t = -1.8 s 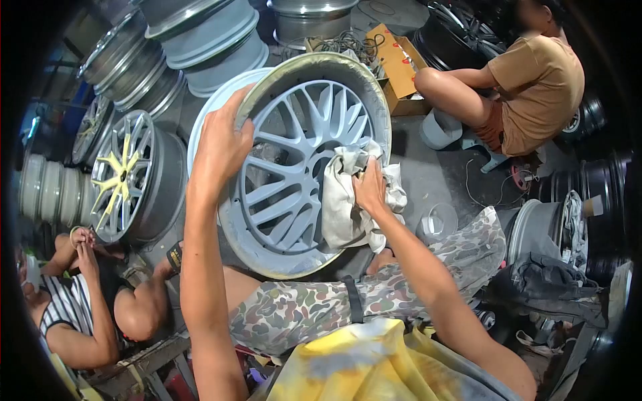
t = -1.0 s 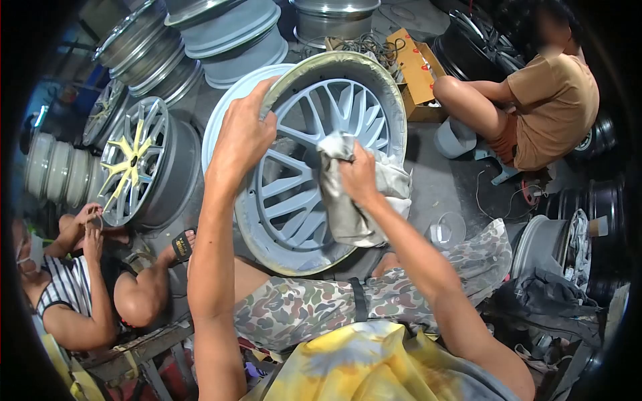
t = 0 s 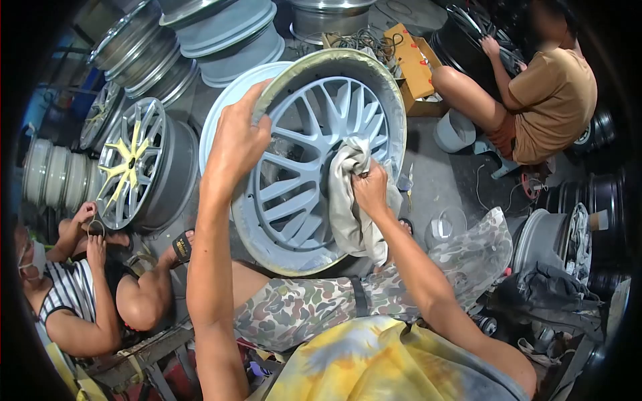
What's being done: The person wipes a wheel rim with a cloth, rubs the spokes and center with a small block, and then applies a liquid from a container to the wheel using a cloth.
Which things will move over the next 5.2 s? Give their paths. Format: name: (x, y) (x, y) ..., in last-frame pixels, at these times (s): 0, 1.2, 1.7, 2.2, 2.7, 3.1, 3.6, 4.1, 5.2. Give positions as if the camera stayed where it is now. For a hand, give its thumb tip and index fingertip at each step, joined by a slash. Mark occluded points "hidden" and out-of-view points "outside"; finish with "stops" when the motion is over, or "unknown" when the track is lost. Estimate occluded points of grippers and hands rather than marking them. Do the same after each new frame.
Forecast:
off-white cloth: (355, 200) (374, 191) (408, 204) (420, 192) (427, 185) (394, 168) (389, 174) (429, 187) (434, 186)
left hand: (264, 113)/(269, 79) (262, 98)/(268, 66) (260, 106)/(259, 77) (249, 85)/(254, 80) (263, 83)/(267, 78) (277, 80)/(279, 72) (287, 84)/(288, 73) (267, 81)/(272, 74) (249, 77)/(260, 76)
right hand: (345, 169)/(352, 156) (363, 154)/(370, 144) (430, 176)/(445, 169) (441, 176)/(452, 175) (402, 196)/(411, 191) (362, 151)/(370, 143) (361, 152)/(369, 145) (465, 167)/(475, 164) (399, 153)/(406, 152)

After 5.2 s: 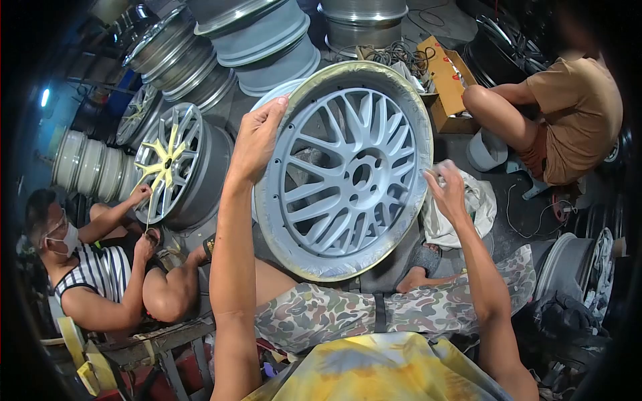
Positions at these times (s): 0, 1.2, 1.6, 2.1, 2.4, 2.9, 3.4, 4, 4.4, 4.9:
light blue-gray multi-spoke wheel rim with taped lip: (344, 170) (349, 174) (357, 173) (350, 176) stops
small tan and white sanding block: hidden (397, 190) (361, 197) (378, 204) (364, 208) (374, 186) (376, 169) (359, 172) (361, 175) (371, 166)
left hand: (283, 97)/(294, 94) (296, 99)/(309, 94) (299, 93)/(312, 93) (294, 96)/(308, 94) (294, 98)/(306, 96) (289, 93)/(302, 92) (288, 94)/(301, 93) (290, 92)/(303, 90) stops
right hand: (429, 172)/(436, 171) (392, 202)/(385, 194) (361, 192)/(357, 186) (383, 206)/(376, 201) (370, 213)/(364, 207) (376, 198)/(376, 180) (374, 178)/(376, 159) (359, 186)/(352, 167) (359, 185)/(355, 164) (368, 178)/(373, 158)

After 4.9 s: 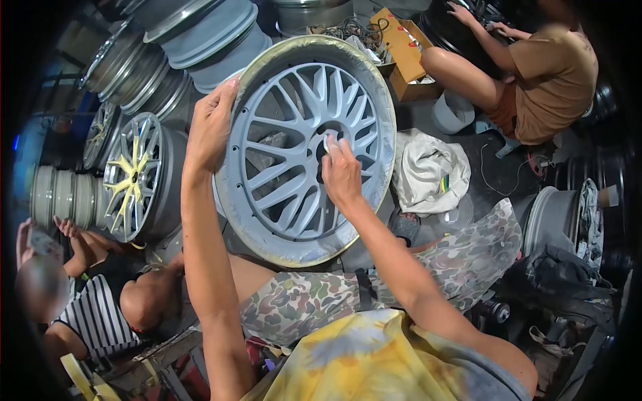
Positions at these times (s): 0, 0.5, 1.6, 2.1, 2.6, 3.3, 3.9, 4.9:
small tan and white sanding block: (330, 141) (325, 168) (356, 159) (344, 159) (330, 180) (346, 194) (338, 182) (343, 113)
right hand: (329, 154)/(331, 133) (320, 176)/(314, 173) (368, 167)/(348, 158) (355, 170)/(339, 154) (332, 186)/(338, 184) (355, 200)/(344, 190) (337, 191)/(333, 188) (355, 128)/(344, 112)

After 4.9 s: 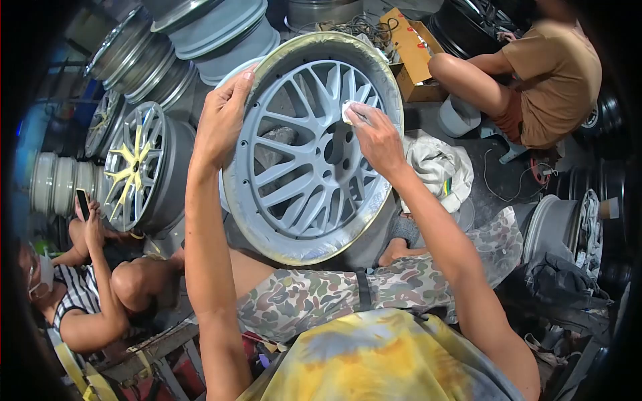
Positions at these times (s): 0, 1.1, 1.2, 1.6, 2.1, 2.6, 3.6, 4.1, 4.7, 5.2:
small tan and white sanding block: (351, 111) (377, 192) (378, 191) (382, 180) (335, 175) (332, 168) (364, 164) (355, 179) stops
left hand: (250, 70)/(263, 66) (249, 69)/(261, 67) (249, 68)/(263, 66) (246, 70)/(260, 67) (251, 67)/(263, 66) (251, 67)/(264, 65) (263, 77)/(263, 67) (268, 91)/(266, 72) (274, 87)/(272, 70) (278, 87)/(274, 67)
right hand: (362, 126)/(352, 110) (374, 196)/(379, 191) (374, 196)/(379, 192) (384, 182)/(385, 171) (330, 178)/(327, 175) (326, 173)/(320, 167) (368, 180)/(356, 159) (350, 180)/(364, 190) (363, 166)/(356, 174) (350, 179)/(356, 182)

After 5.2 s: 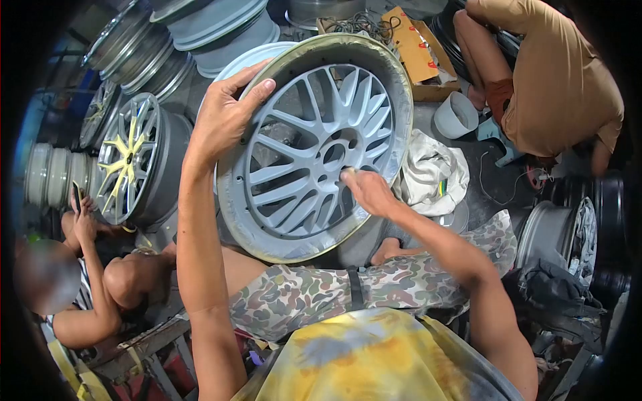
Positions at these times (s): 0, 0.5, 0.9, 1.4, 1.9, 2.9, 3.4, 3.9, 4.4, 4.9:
small tan and white sanding block: (347, 173) (363, 150) (356, 148) (359, 147) (363, 148) (339, 157) (342, 153) (349, 158) (340, 146) (335, 162)
right hand: (345, 177)/(351, 180) (364, 142)/(358, 159) (363, 136)/(353, 145) (363, 154)/(367, 150) (361, 143)/(352, 154) (336, 168)/(340, 166) (356, 156)/(355, 151) (357, 165)/(353, 156) (350, 136)/(339, 143) (344, 172)/(341, 162)

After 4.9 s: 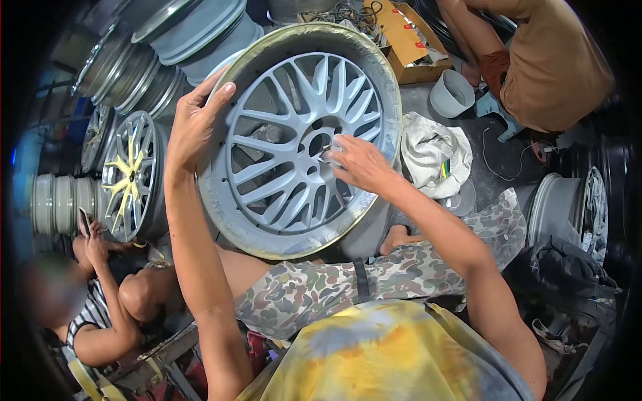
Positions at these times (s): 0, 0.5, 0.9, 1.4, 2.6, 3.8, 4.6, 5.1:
small tan and white sanding block: (326, 154) (329, 154) (329, 149) (329, 146) (327, 135) (338, 118) (340, 175) (362, 153)
left hand: (236, 80)/(237, 63) (235, 82)/(233, 65) (236, 80)/(236, 63) (237, 81)/(237, 63) (243, 78)/(245, 62) (238, 77)/(243, 61) (224, 81)/(225, 70) (224, 87)/(220, 79)
right hand: (337, 164)/(332, 154) (331, 160)/(329, 152) (337, 152)/(340, 149) (315, 155)/(318, 156) (345, 147)/(340, 143) (329, 117)/(344, 114) (335, 165)/(343, 162) (359, 158)/(357, 152)

